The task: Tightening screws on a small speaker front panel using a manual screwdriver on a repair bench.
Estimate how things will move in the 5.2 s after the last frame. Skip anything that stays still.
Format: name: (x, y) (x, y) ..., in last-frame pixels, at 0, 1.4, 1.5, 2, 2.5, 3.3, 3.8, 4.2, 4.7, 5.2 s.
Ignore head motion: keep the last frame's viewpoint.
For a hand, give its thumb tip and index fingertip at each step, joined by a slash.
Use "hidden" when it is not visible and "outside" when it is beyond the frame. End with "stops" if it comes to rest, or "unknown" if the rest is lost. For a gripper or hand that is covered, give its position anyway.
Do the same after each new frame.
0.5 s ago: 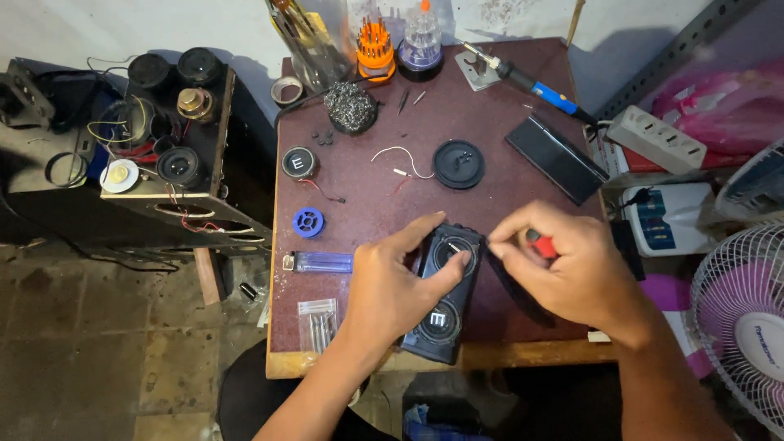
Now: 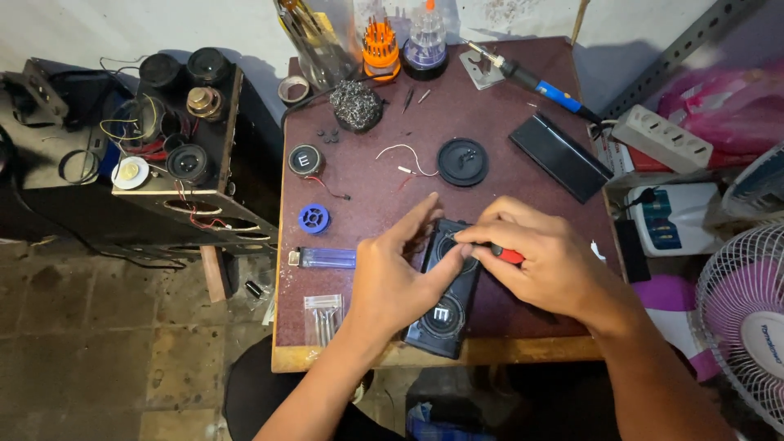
small black two-driver speaker: (446, 288) (447, 288) (448, 288) (451, 289) (470, 274) (469, 267) (469, 269) (466, 268) stops
red-handled screwdriver: (506, 254) (531, 223) (529, 226) (531, 231) (555, 230) (572, 255) (569, 252) (569, 256) stops
small metal screwdriver bit: (457, 241) (482, 220) (484, 222) (492, 231) (507, 212) (526, 217) (523, 215) stops
left hand: (466, 250)/(436, 193) (424, 231)/(428, 206) (426, 232)/(426, 213) (423, 244)/(433, 245) (452, 258)/(440, 211) (447, 263)/(433, 208) (449, 263)/(430, 208) (445, 261)/(426, 207) stops
right hand: (469, 251)/(454, 236) (488, 223)/(481, 215) (490, 215)/(484, 208) (505, 229)/(497, 222) (523, 211)/(513, 203) (534, 218)/(529, 210) (534, 216)/(528, 208) (533, 218)/(528, 210) (529, 220)/(527, 212) (527, 224)/(530, 215)

